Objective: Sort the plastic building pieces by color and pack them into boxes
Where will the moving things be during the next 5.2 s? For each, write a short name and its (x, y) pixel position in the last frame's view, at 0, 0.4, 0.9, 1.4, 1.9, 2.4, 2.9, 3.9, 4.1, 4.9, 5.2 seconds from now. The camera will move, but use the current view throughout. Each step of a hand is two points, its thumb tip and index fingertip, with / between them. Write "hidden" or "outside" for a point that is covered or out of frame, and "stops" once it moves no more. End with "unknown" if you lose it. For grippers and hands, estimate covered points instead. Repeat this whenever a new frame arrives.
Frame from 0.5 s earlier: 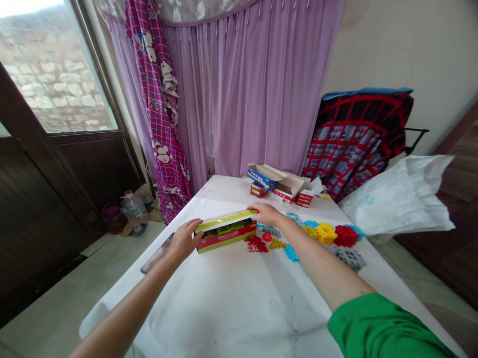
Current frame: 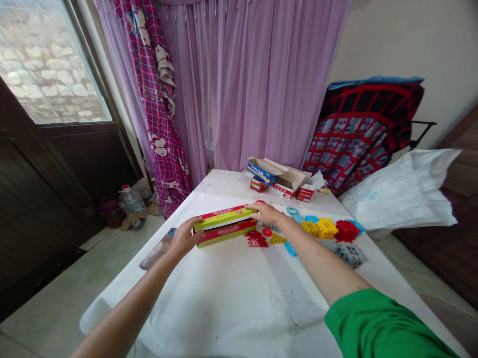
red and lime-green cardboard box: (225, 225) (224, 222) (225, 221) (224, 220) (222, 218) stops
left hand: (200, 229)/(202, 220) (200, 229)/(201, 219) (200, 213)/(196, 208) (195, 203)/(193, 203) (194, 212)/(195, 210) (192, 212)/(191, 220) (196, 208)/(192, 214) (196, 214)/(193, 216) (196, 219)/(195, 219) (196, 231)/(198, 220) (195, 226)/(196, 219)
right hand: (251, 216)/(244, 209) (251, 215)/(247, 206) (247, 203)/(247, 200) (244, 193)/(249, 199) (255, 202)/(247, 201) (250, 202)/(255, 207) (247, 200)/(252, 203) (249, 203)/(253, 207) (252, 208)/(251, 213) (252, 219)/(245, 210) (251, 215)/(245, 209)

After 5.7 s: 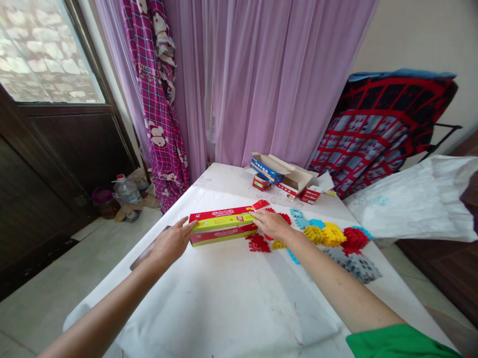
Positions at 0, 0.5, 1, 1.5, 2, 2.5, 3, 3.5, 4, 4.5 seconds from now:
red and lime-green cardboard box: (223, 225) (223, 223) (226, 222) (222, 184) (224, 179) (218, 179) stops
long blue cardboard box: (268, 167) (268, 167) (268, 167) (268, 167) (268, 167) (268, 167) (270, 165) (269, 163) (272, 157) (236, 200)
left hand: (191, 231)/(196, 221) (201, 238)/(205, 226) (210, 231)/(208, 207) (219, 190)/(209, 180) (229, 179)/(218, 171) (266, 174)/(272, 164) (273, 175)/(275, 165) (285, 169)/(279, 169) (276, 170)/(272, 172) (233, 221)/(233, 223)
right hand: (254, 221)/(248, 214) (252, 230)/(249, 216) (259, 233)/(254, 221) (279, 241)/(273, 230) (283, 240)/(279, 228) (284, 241)/(280, 229) (282, 241)/(279, 230) (282, 241)/(278, 232) (281, 240)/(276, 232) (288, 248)/(280, 237)

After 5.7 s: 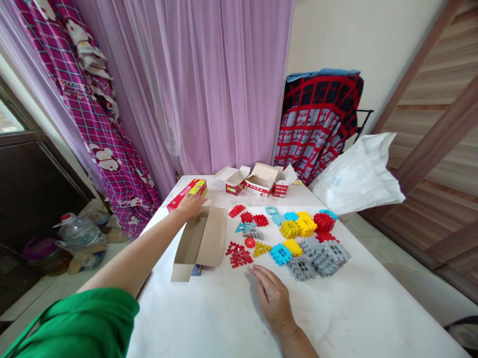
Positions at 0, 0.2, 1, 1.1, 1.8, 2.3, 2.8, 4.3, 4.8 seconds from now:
long blue cardboard box: (195, 239) (195, 239) (206, 235) (204, 242) (215, 229) (217, 232) (206, 233) hidden hidden
left hand: (205, 210)/(207, 202) (208, 209)/(206, 202) (172, 241)/(171, 235) (173, 248)/(173, 247) (207, 245)/(187, 235) (209, 252)/(191, 230) (205, 257)/(196, 240) unknown

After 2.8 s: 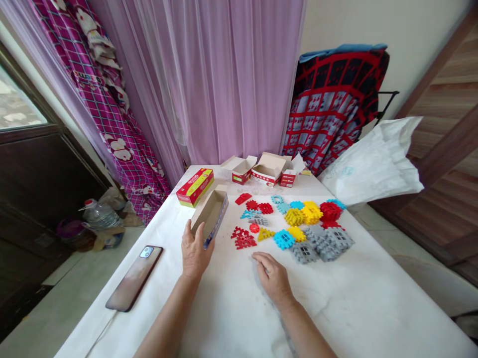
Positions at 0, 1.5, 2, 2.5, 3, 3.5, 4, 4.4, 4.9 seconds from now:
long blue cardboard box: (211, 216) hidden hidden (224, 218) (218, 217) stops
right hand: (261, 262)/(250, 257) (259, 263)/(250, 256) (259, 263)/(250, 256) (259, 266)/(248, 258) (258, 266)/(248, 259) (267, 267)/(257, 260) (272, 248)/(264, 242) (279, 218)/(274, 212) (298, 254)/(302, 236)

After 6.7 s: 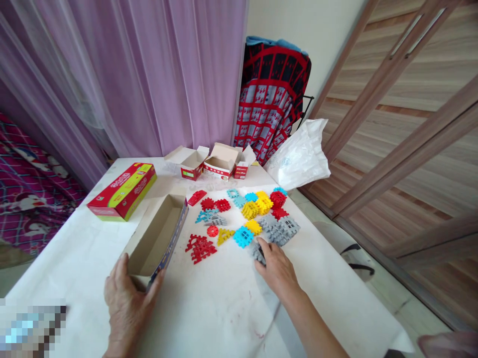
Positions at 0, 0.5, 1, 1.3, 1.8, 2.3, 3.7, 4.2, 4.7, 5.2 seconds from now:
stack of gray building pieces: (258, 252) (257, 251) (181, 204) (179, 203) (177, 213) (177, 213) (180, 216) (184, 217) stops
left hand: (161, 267)/(123, 250) (161, 269)/(124, 251) (161, 271)/(128, 255) (160, 271)/(127, 255) (162, 271)/(129, 255) (164, 270)/(132, 254) (161, 270)/(133, 254) (161, 270)/(135, 252) stops
right hand: (260, 261)/(257, 241) (256, 257)/(252, 234) (181, 214)/(175, 194) (179, 213)/(174, 192) (208, 206)/(200, 203) (191, 208)/(187, 210) (185, 208)/(180, 212) (190, 212)/(189, 212) (193, 217)/(186, 212) (194, 216)/(187, 213)

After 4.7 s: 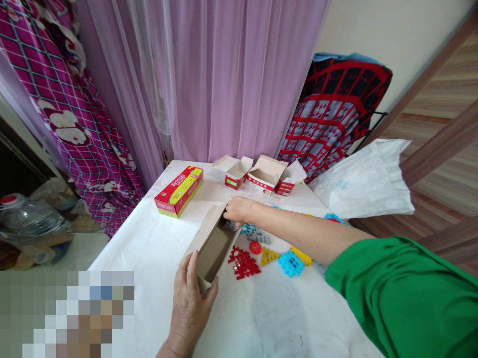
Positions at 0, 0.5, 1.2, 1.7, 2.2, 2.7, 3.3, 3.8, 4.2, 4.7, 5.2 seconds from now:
stack of gray building pieces: (230, 225) (231, 225) (228, 224) (229, 223) (230, 223) (237, 208) (263, 235) (284, 288) (283, 288) (285, 285) (286, 286)
left hand: (210, 274)/(195, 251) (210, 275)/(194, 250) (209, 273)/(192, 249) (207, 273)/(190, 249) (208, 273)/(190, 250) (212, 276)/(191, 252) (215, 282)/(191, 253) (218, 282)/(197, 252) stops
right hand: (238, 226)/(231, 220) (239, 226)/(232, 221) (232, 219)/(230, 220) (228, 221)/(227, 223) (237, 218)/(231, 218) (242, 217)/(238, 207) (269, 247)/(263, 232) (284, 309)/(287, 288) (291, 291)/(283, 279) (299, 276)/(293, 265) (295, 293)/(294, 279)

